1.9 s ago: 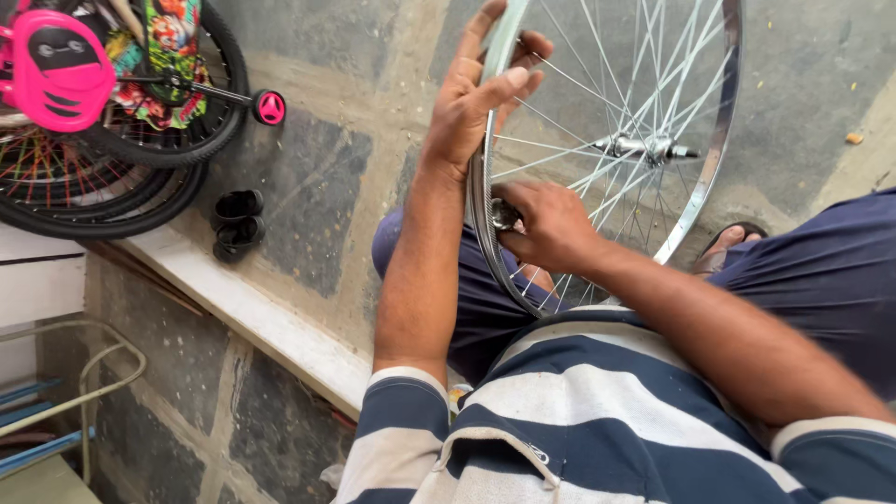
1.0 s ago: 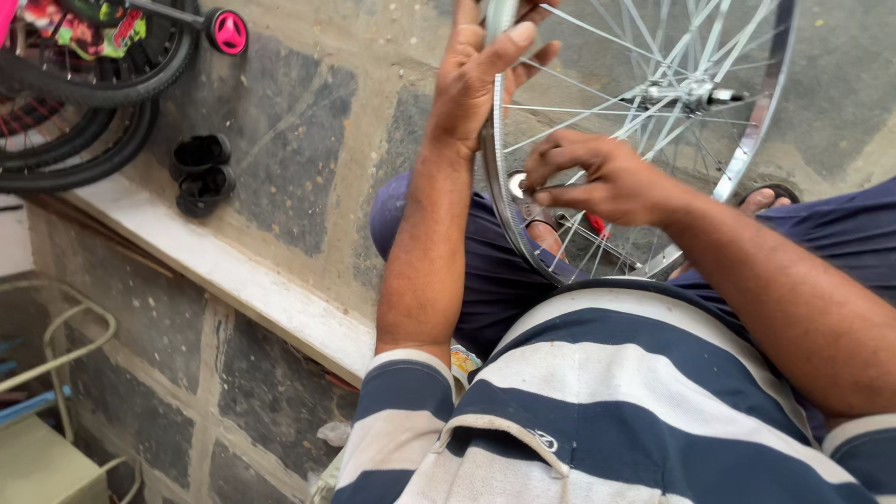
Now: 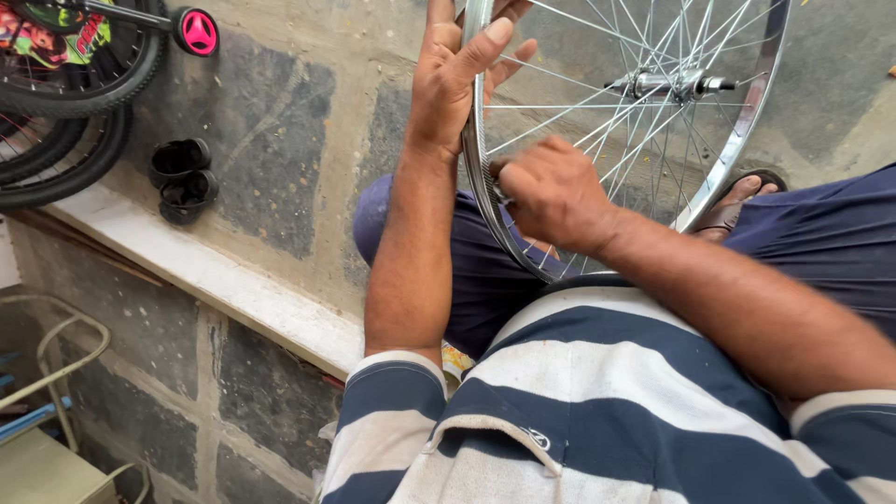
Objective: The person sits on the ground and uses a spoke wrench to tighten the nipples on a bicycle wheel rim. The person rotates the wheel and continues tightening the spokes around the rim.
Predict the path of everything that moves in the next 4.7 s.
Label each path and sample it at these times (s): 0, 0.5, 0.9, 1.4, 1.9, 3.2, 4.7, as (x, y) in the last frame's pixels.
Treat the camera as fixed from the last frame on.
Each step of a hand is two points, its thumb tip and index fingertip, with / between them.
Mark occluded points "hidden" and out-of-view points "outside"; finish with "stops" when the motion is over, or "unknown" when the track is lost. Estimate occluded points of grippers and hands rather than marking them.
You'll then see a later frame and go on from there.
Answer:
silver spoked bicycle wheel: (655, 84) (653, 91) (643, 94) (639, 92) (641, 93) (656, 81) (648, 84)
round metal spoke wrench: (500, 178) (512, 192) (508, 192) (507, 193) (515, 187) (524, 181) (516, 198)
left hand: (503, 32)/outside (503, 39)/outside (499, 44)/outside (496, 44)/outside (498, 45)/outside (477, 18)/(495, 27) (473, 18)/(485, 73)
right hand: (513, 194)/(517, 176) (508, 211)/(502, 183) (513, 216)/(514, 190) (509, 218)/(500, 184) (506, 201)/(506, 172) (533, 201)/(532, 185) (515, 222)/(515, 203)

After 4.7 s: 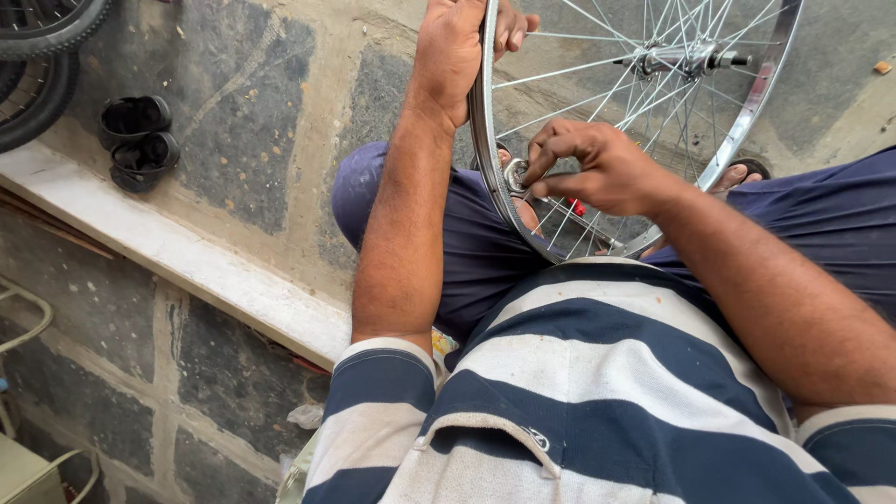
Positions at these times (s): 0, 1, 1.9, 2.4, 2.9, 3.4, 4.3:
left hand: outside/(491, 36) outside/(505, 0) outside/(504, 32) outside/(506, 25) outside/(510, 13) outside/(506, 23) outside
right hand: (514, 201)/(515, 181) (519, 197)/(508, 167) (516, 210)/(501, 173) (516, 182)/(522, 152) (521, 191)/(523, 163) (512, 206)/(505, 172) (518, 201)/(511, 177)

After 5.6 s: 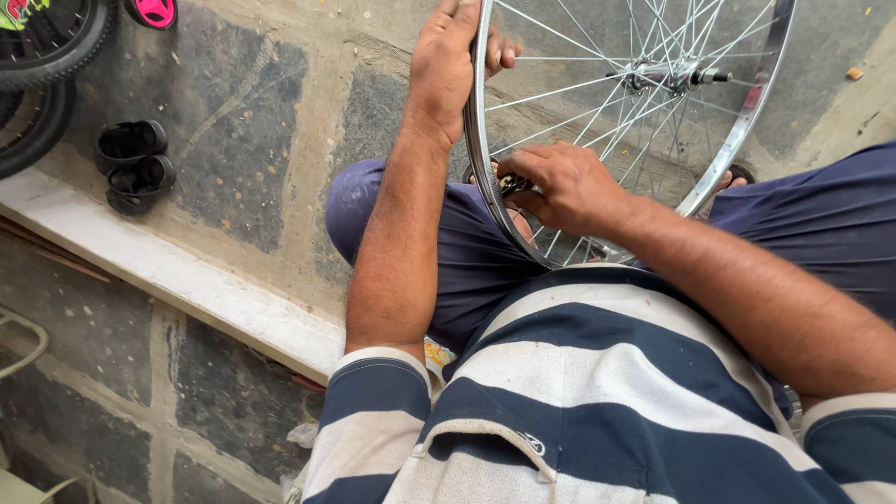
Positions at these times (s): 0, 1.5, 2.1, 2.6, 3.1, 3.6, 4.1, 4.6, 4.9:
silver spoked bicycle wheel: (655, 76) (674, 67) (676, 67) (672, 67) (669, 68) (672, 68) (659, 75) (668, 75) (672, 68)
round metal spoke wrench: (514, 183) (525, 149) (520, 149) (517, 157) (515, 154) (516, 151) (519, 202) (530, 191) (538, 190)
left hand: outside/(495, 7) outside/(484, 64) outside/(482, 64) (512, 2)/(485, 68) outside/(481, 68) (515, 5)/(486, 70) outside outside/(489, 47) (514, 19)/(488, 32)
right hand: (510, 210)/(505, 180) (517, 167)/(524, 138) (511, 179)/(512, 154) (519, 174)/(521, 143) (513, 177)/(507, 146) (523, 174)/(522, 162) (524, 207)/(513, 178) (516, 209)/(516, 195) (539, 202)/(544, 182)

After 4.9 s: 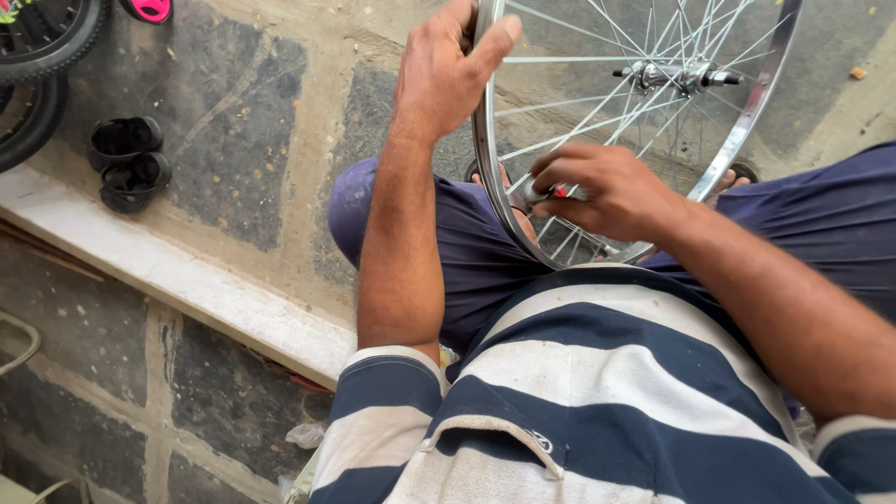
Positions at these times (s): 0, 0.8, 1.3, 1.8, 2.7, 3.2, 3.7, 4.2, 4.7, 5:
round metal spoke wrench: (535, 195) (520, 158) (521, 162) (527, 164) (521, 162) (521, 164) (521, 167) (522, 172) (522, 170) (528, 196)
left hand: (510, 29)/(484, 41) (507, 4)/(479, 67) (513, 9)/(481, 71) (512, 10)/(487, 68) (512, 16)/(483, 71) (510, 10)/(478, 68) (526, 11)/(502, 65) (522, 18)/(499, 73) (519, 10)/(491, 56) (511, 15)/(487, 25)
right hand: (536, 207)/(540, 187) (519, 185)/(510, 144) (516, 179)/(515, 152) (521, 180)/(516, 147) (515, 179)/(514, 148) (515, 181)/(522, 150) (520, 172)/(522, 149) (522, 179)/(523, 148) (518, 195)/(514, 164) (520, 198)/(525, 194)

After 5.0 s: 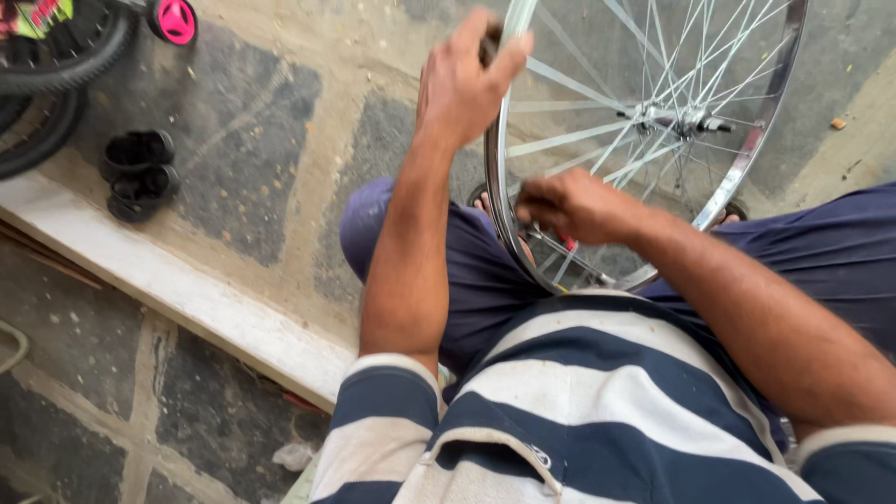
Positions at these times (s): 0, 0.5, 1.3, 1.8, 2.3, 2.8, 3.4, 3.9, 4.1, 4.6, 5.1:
silver spoked bicycle wheel: (661, 119) (671, 102) (664, 104) (670, 100) (672, 99) (669, 102) (672, 102) (658, 117) (667, 103) (675, 95) (678, 96)
round metal spoke wrench: (529, 211) (520, 163) (519, 172) (522, 171) (520, 177) (520, 169) (524, 176) (520, 198) (539, 218) (518, 171) (525, 174)
left hand: (525, 38)/(500, 45) (518, 20)/(487, 73) (522, 26)/(494, 81) (521, 27)/(492, 79) (526, 26)/(499, 80) (523, 26)/(497, 76) (530, 25)/(495, 79) (531, 13)/(504, 54) (538, 17)/(509, 33) (530, 12)/(493, 66) (531, 9)/(499, 66)
right hand: (522, 212)/(526, 208) (522, 172)/(522, 158) (514, 192)/(511, 155) (514, 193)/(517, 167) (524, 197)/(530, 162) (515, 197)/(515, 170) (524, 183)/(528, 160) (519, 224)/(519, 208) (543, 232)/(541, 215) (525, 175)/(524, 165) (518, 201)/(517, 177)

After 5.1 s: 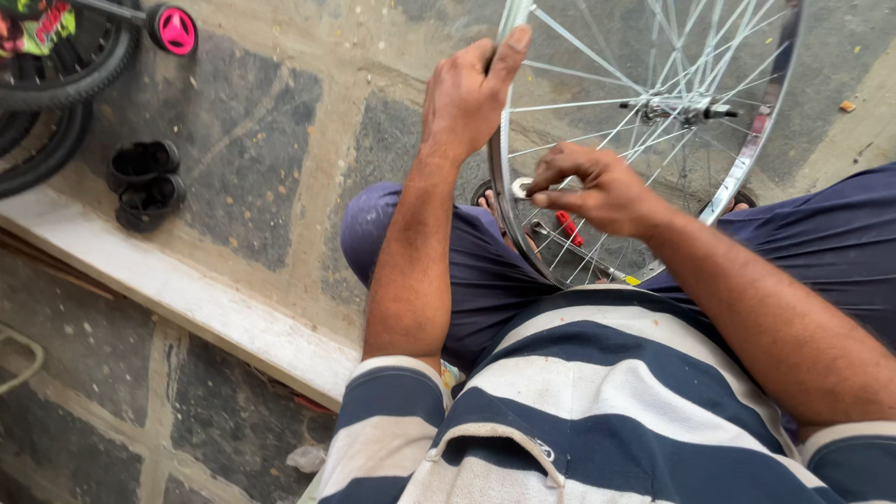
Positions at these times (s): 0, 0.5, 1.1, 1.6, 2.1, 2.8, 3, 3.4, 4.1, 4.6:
left hand: (521, 35)/(496, 88) (528, 40)/(496, 91) (522, 47)/(503, 71) (520, 44)/(504, 73) (521, 39)/(501, 77) (520, 57)/(487, 82) (515, 50)/(487, 92) (521, 52)/(489, 98) (525, 52)/(490, 100) (520, 50)/(485, 95)
right hand: (518, 214)/(516, 191) (527, 207)/(523, 178) (517, 218)/(509, 192) (524, 221)/(529, 195) (518, 202)/(516, 176) (545, 206)/(553, 191) (522, 188)/(521, 179) (524, 205)/(523, 165) (521, 206)/(527, 177) (515, 210)/(506, 177)

